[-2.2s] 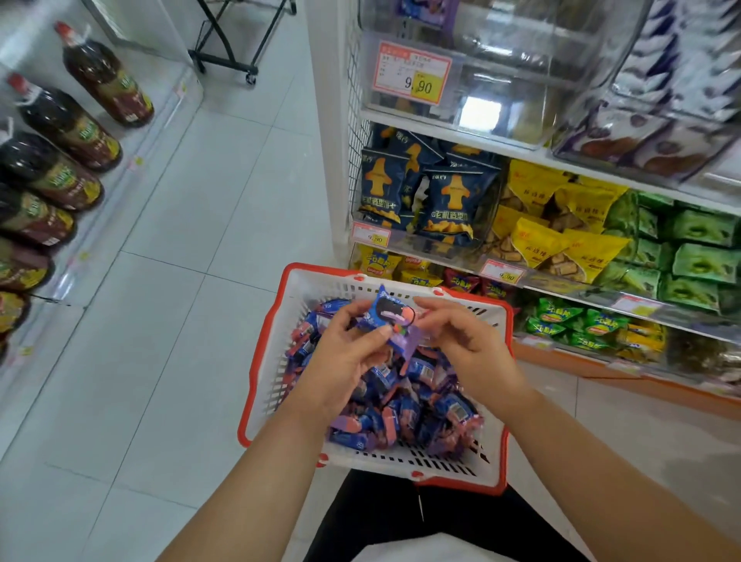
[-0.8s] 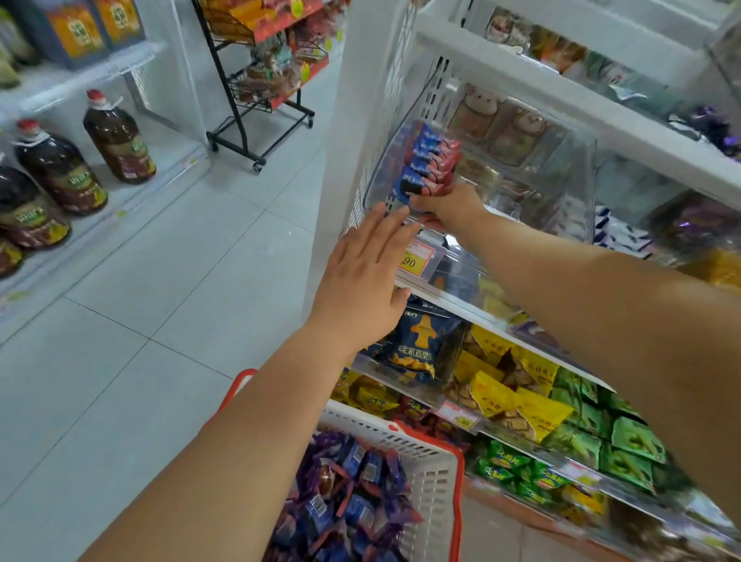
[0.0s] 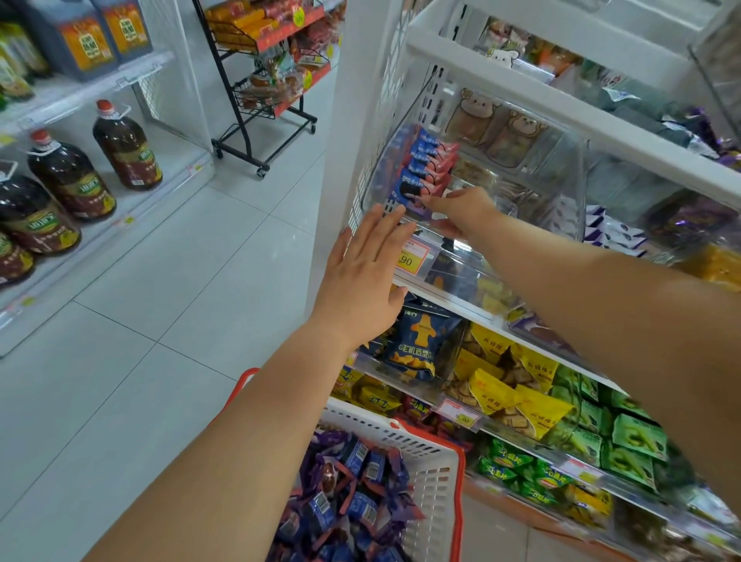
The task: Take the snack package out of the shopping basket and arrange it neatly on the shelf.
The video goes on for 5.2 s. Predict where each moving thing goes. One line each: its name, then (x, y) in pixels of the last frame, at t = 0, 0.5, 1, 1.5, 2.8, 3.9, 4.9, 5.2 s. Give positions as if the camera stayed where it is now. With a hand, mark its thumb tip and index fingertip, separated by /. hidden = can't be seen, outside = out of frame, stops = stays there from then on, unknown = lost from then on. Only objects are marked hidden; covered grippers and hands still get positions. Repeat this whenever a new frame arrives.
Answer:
blue and pink snack packet: hidden hidden hidden (322, 541) (450, 192) (407, 205) hidden hidden
left hand: (401, 283)/(407, 219) (392, 297)/(404, 270) (301, 546)/(306, 534) (289, 516)/(295, 508) (410, 260)/(397, 206) (406, 268)/(396, 210) (300, 478)/(306, 464) outside/(278, 543)
right hand: (417, 199)/(435, 206) (417, 301)/(427, 285) outside/(337, 549) (328, 558)/(333, 541) (448, 203)/(464, 193) (413, 206)/(424, 201) (351, 519)/(352, 513) outside/(368, 543)

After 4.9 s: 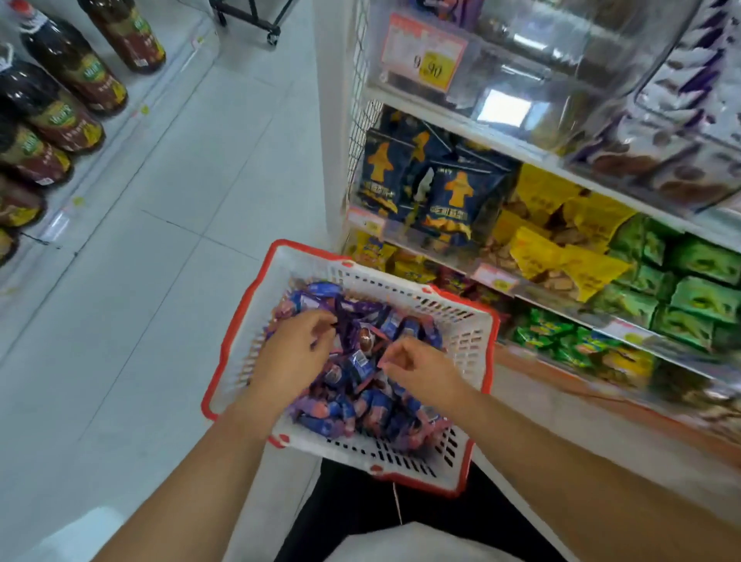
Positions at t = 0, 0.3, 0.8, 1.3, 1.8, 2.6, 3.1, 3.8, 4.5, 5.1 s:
blue and pink snack packet: hidden hidden (404, 388) (421, 357) (416, 336) (410, 114) (444, 7) (438, 16) (435, 7) (427, 8)
left hand: (332, 330)/(337, 318) (300, 402)/(322, 384) (325, 386)/(329, 382) (425, 395)/(409, 369) (402, 323)/(401, 317) (375, 138)/(382, 87) (393, 90)/outside (395, 105)/outside (396, 109)/outside (398, 102)/outside
right hand: (383, 364)/(384, 360) (405, 426)/(403, 389) (401, 394)/(399, 380) (408, 360)/(408, 344) (417, 367)/(428, 342) (418, 135)/(438, 116) (440, 3)/outside outside outside/(454, 36) (459, 57)/(431, 25)

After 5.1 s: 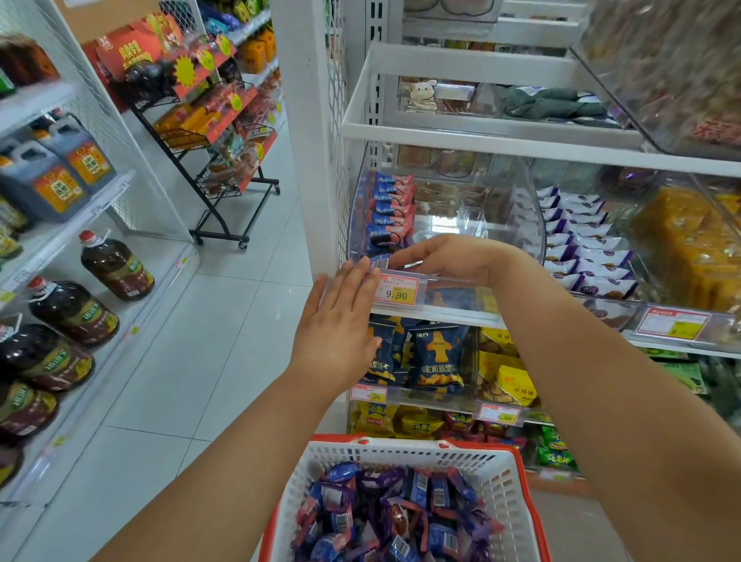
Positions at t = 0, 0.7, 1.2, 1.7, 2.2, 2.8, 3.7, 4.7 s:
blue and pink snack packet: (383, 260) (382, 254) (385, 244) (389, 245) (392, 248) (390, 256) (388, 244) (385, 245)
left hand: (383, 322)/(372, 255) (383, 323)/(372, 255) (410, 297)/(406, 258) (411, 315)/(398, 276) (403, 308)/(400, 258) (391, 299)/(396, 256) (406, 312)/(393, 275) (409, 315)/(393, 268)
right hand: (413, 281)/(389, 268) (402, 280)/(383, 273) (422, 253)/(403, 238) (439, 242)/(425, 236) (425, 253)/(416, 245) (424, 282)/(430, 290) (419, 257)/(402, 251) (419, 250)/(402, 244)

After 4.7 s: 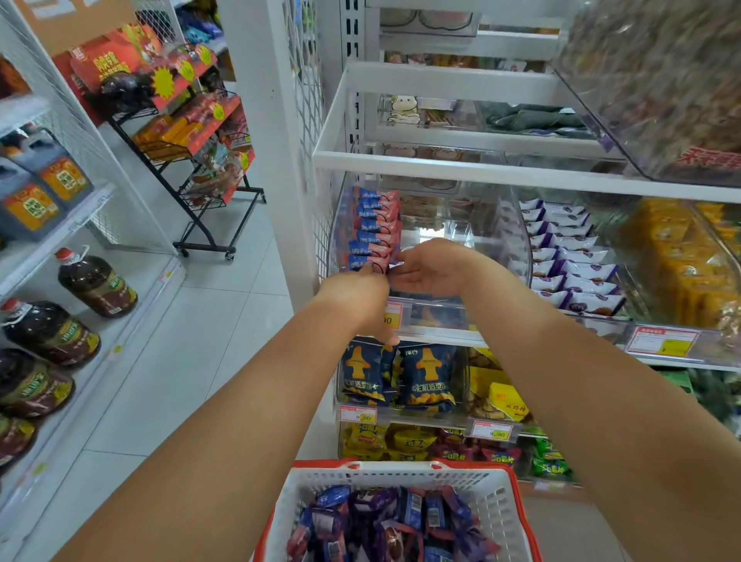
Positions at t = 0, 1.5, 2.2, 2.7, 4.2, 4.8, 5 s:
blue and pink snack packet: hidden hidden hidden hidden (411, 254) (368, 273) (370, 275)
left hand: (396, 339)/(377, 290) (398, 342)/(384, 284) (388, 331)/(395, 282) (387, 521)/(392, 484) (362, 335)/(352, 305) (356, 373)/(354, 355) (370, 360)/(361, 322)
right hand: (404, 270)/(387, 262) (403, 275)/(378, 236) (421, 298)/(418, 259) (436, 550)/(431, 535) (423, 272)/(425, 262) (384, 280)/(388, 277) (387, 282)/(391, 281)

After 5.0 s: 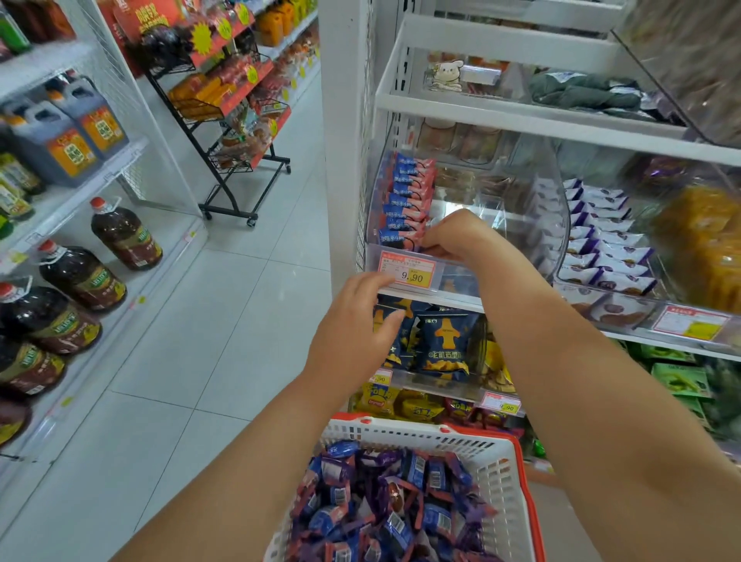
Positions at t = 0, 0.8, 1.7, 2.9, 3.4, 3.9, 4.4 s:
blue and pink snack packet: hidden hidden hidden (434, 469) (442, 329) (405, 240) (401, 237)
left hand: (403, 310)/(396, 274) (415, 288)/(405, 258) (430, 306)/(441, 264) (436, 481)/(428, 433) (436, 343)/(432, 309) (404, 279)/(392, 234) (402, 278)/(399, 240)
right hand: (419, 244)/(424, 243) (459, 222)/(461, 221) (480, 357)/(485, 350) (457, 472)/(452, 457) (465, 328)/(464, 321) (415, 229)/(416, 226) (413, 245)/(411, 247)

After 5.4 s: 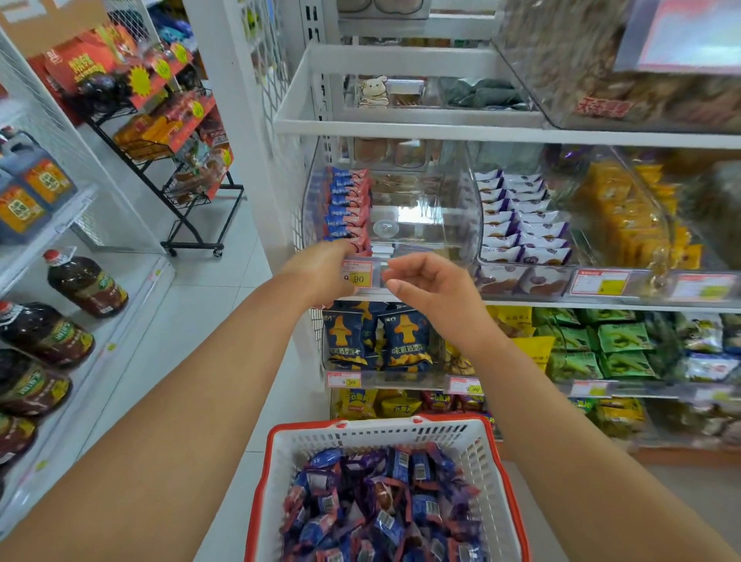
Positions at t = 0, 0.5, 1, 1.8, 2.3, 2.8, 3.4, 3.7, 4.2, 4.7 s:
blue and pink snack packet: hidden hidden hidden (374, 304) (370, 243) (352, 248) stops
left hand: (353, 283)/(353, 255) (406, 464)/(414, 431) (382, 509)/(389, 477) (362, 315)/(355, 289) (343, 278)/(331, 247) (351, 281)/(342, 244) (347, 274)/(339, 247) (344, 273)/(340, 249) (345, 275)/(337, 249) (345, 276)/(337, 244)
right hand: (387, 283)/(390, 268) (450, 505)/(447, 505) outside/(449, 518) (382, 307)/(383, 291) (392, 242)/(381, 232) (365, 251)/(352, 253) (371, 259)/(366, 264) (354, 250)/(356, 257) (369, 250)/(368, 259) (374, 246)/(371, 249)

